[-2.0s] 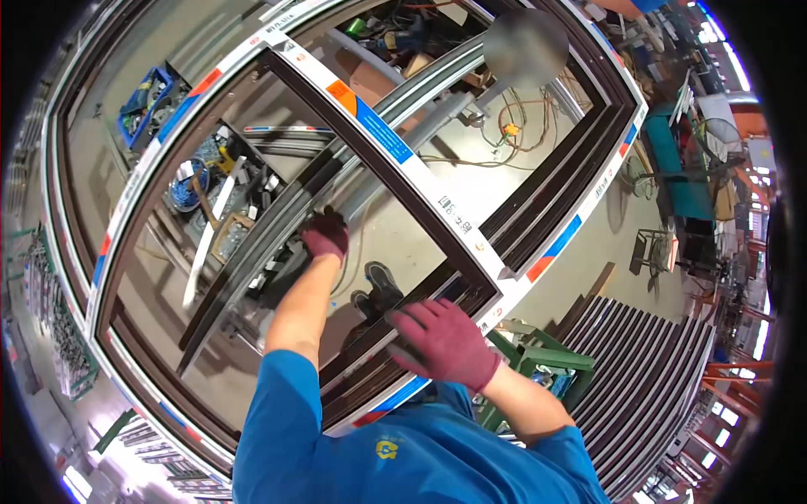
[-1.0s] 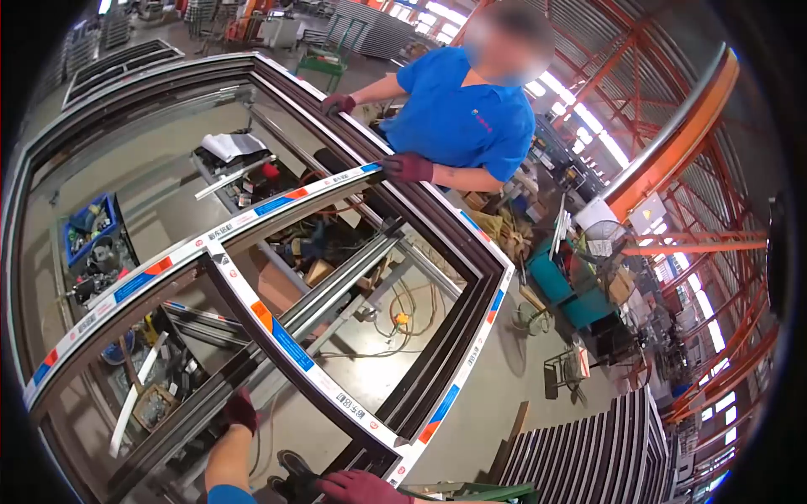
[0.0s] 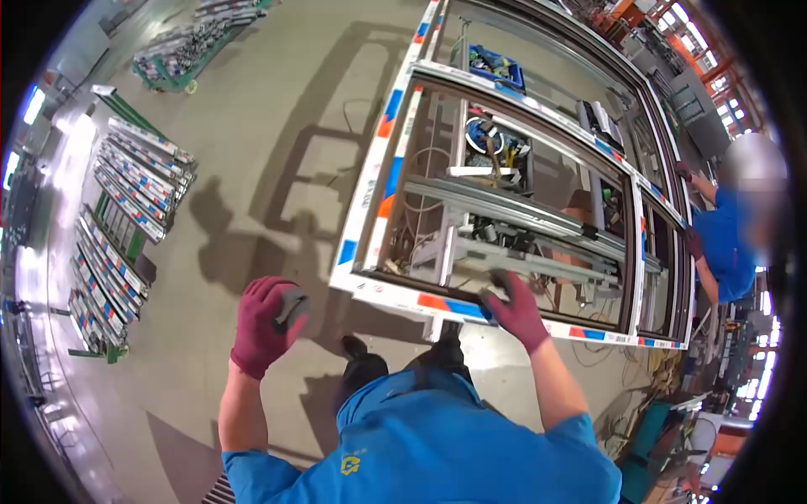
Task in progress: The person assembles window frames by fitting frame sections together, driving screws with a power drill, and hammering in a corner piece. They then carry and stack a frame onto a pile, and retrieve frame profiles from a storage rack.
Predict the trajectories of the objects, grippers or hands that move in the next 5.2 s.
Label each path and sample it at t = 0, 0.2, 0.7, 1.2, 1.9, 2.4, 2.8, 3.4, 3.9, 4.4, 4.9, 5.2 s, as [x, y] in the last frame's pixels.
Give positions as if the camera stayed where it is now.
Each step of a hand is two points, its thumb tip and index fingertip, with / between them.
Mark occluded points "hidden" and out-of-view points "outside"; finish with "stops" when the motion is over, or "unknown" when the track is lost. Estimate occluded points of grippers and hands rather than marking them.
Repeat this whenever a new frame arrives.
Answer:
window frame with dividing bars: [555, 145] [518, 131] [495, 101] [524, 97] [524, 48] [531, 27] outside outside outside outside outside outside
left hand: [305, 316]/[298, 297] [209, 338]/[203, 332] [201, 262]/[202, 260] [223, 137]/[225, 138] [294, 12]/[294, 13] [299, 17]/[295, 20] outside outside outside outside outside outside
right hand: [488, 295]/[496, 272] [366, 213]/[380, 196] [356, 193]/[375, 171] [364, 175]/[391, 176] [412, 28]/[429, 29] [415, 6]/[424, 7] outside outside outside outside outside outside

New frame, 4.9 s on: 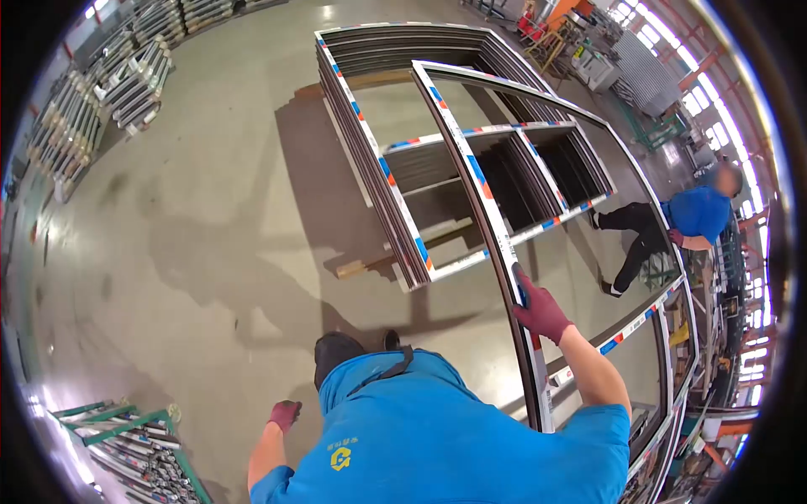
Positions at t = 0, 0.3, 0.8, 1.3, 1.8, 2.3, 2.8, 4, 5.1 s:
window frame with dividing bars: [593, 258] [532, 142] [457, 61] [427, 47] [418, 59] [428, 67] [453, 91] [636, 324] [636, 324]
left hand: [300, 404]/[299, 414] [257, 328]/[256, 337] [262, 109]/[257, 114] [355, 52]/[339, 69] [353, 69]/[341, 75] [353, 71]/[353, 76] [350, 72]/[351, 76] [402, 213]/[421, 206] [454, 254]/[455, 268]
right hand: [519, 310]/[521, 271] [474, 210]/[474, 176] [406, 125]/[409, 106] [368, 108]/[368, 93] [368, 100]/[366, 93] [373, 103]/[369, 93] [376, 99]/[370, 89] [190, 275]/[191, 287] [315, 423]/[313, 426]

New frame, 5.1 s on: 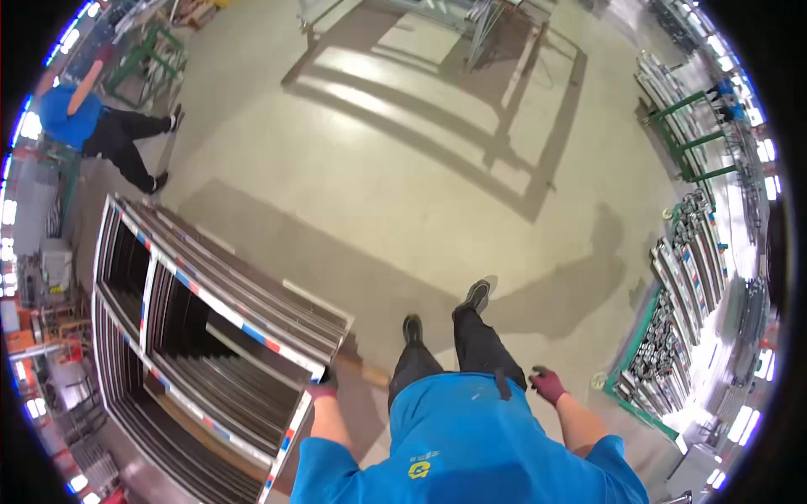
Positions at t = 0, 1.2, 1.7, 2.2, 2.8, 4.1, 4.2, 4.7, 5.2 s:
left hand: [299, 371]/[308, 357] outside outside outside outside outside outside outside outside
right hand: [530, 378]/[533, 368] [623, 157]/[621, 161] [624, 101]/[622, 106] [600, 6]/[599, 8] outside outside outside outside outside

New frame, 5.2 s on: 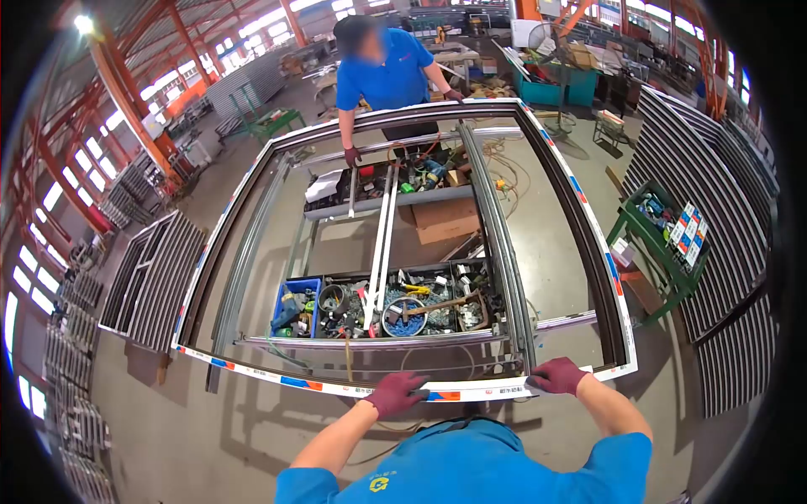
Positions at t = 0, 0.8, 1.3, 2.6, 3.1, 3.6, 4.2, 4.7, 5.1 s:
short white profile strip: [477, 384] [505, 389] [503, 388] hidden [526, 389] stops
wooden-handled hammer: [435, 306] [435, 306] [435, 306] [428, 307] [417, 306] [399, 324] [438, 297] [463, 339] [440, 351]
left hand: [423, 398]/[425, 378] [484, 406]/[497, 377] [356, 380]/[348, 359] [337, 371]/[335, 363] [341, 365]/[337, 359] [372, 330]/[388, 335] [375, 357]/[366, 340] [378, 355]/[369, 344] [389, 362]/[378, 347]
right hand: [534, 384]/[536, 378] [509, 402]/[514, 380] [512, 398]/[514, 376] [423, 311]/[420, 304] [420, 310]/[417, 305] [408, 338]/[397, 330] [444, 321]/[439, 288] [448, 339]/[449, 335] [434, 345]/[428, 341]

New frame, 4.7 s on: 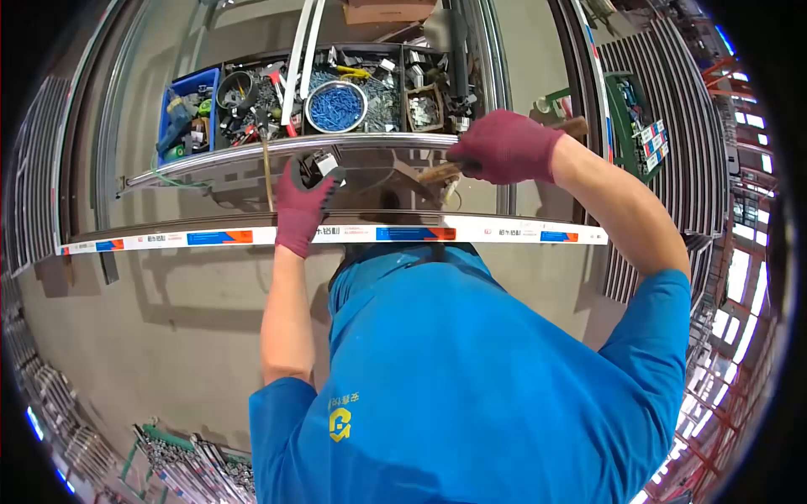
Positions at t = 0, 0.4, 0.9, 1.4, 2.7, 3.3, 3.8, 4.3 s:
wooden-handled hammer: [473, 161] [445, 177] [502, 169] [458, 188] [466, 157] [468, 161] [445, 174] [393, 140]
small metal corner piece: [322, 166] [338, 172] [430, 203] [425, 209] [427, 211] [428, 206] [410, 170] hidden
left hand: [336, 175]/[316, 157] [355, 185]/[332, 161] [440, 219]/[418, 193] [428, 234]/[408, 189] [431, 237]/[404, 193] [435, 231]/[408, 188] [422, 183]/[387, 164] [257, 105]/[239, 97]
right hand: [474, 166]/[471, 158] [463, 175]/[447, 166] [510, 169]/[505, 171] [480, 176]/[471, 175] [474, 149]/[469, 140] [477, 144]/[472, 147] [435, 148]/[432, 143] [342, 99]/[346, 106]

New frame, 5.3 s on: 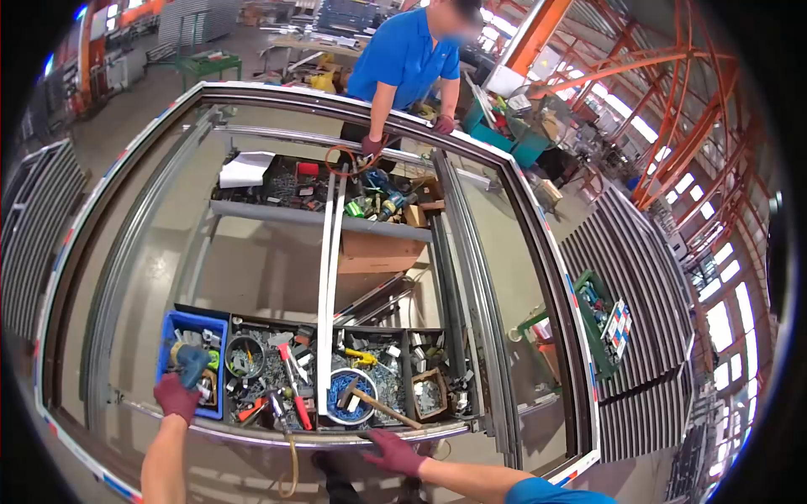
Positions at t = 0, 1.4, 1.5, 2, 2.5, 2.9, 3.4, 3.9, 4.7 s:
blue power drill: [189, 365] [483, 459] [482, 460] [472, 463] [471, 466] [471, 466] [465, 452] [464, 459] [466, 463]
left hand: [196, 393]/[180, 384] outside outside outside outside outside outside outside outside
right hand: [364, 455]/[365, 430] [503, 437]/[471, 444] [499, 440]/[470, 448] [486, 444]/[460, 449] [487, 449]/[459, 455] [486, 450]/[457, 457] [485, 427]/[452, 434] [482, 442]/[455, 448] [478, 446]/[454, 449]

